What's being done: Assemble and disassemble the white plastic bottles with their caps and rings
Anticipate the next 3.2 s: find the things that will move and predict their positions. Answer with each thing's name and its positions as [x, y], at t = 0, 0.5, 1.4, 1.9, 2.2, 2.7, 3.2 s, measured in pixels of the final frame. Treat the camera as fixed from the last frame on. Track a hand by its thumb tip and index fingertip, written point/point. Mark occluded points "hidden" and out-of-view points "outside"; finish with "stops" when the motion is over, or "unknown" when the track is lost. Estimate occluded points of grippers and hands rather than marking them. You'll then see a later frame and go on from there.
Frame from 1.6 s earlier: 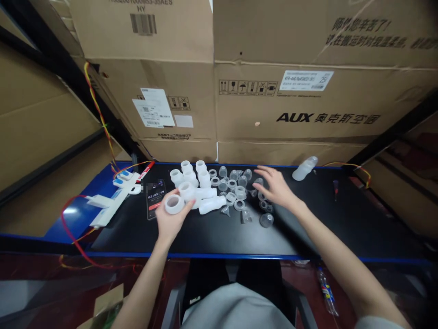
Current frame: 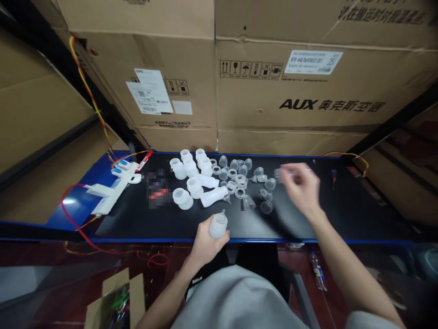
white plastic bottle: [218, 227] [240, 245] [231, 241] [223, 217] [233, 214] [236, 180] [255, 179]
clear screw ring with nipple: [220, 218] [245, 238] [242, 230] hidden hidden hidden hidden
left hand: [228, 231]/[220, 232] [245, 253]/[241, 246] [243, 268]/[235, 252] [243, 226]/[235, 220] [248, 207]/[241, 206] [243, 188]/[236, 180] [262, 192]/[252, 164]
right hand: [287, 172]/[282, 169] [243, 240]/[250, 245] [244, 257]/[233, 222] [244, 208]/[233, 199] [240, 218]/[229, 200] [257, 168]/[257, 168] [265, 174]/[267, 163]

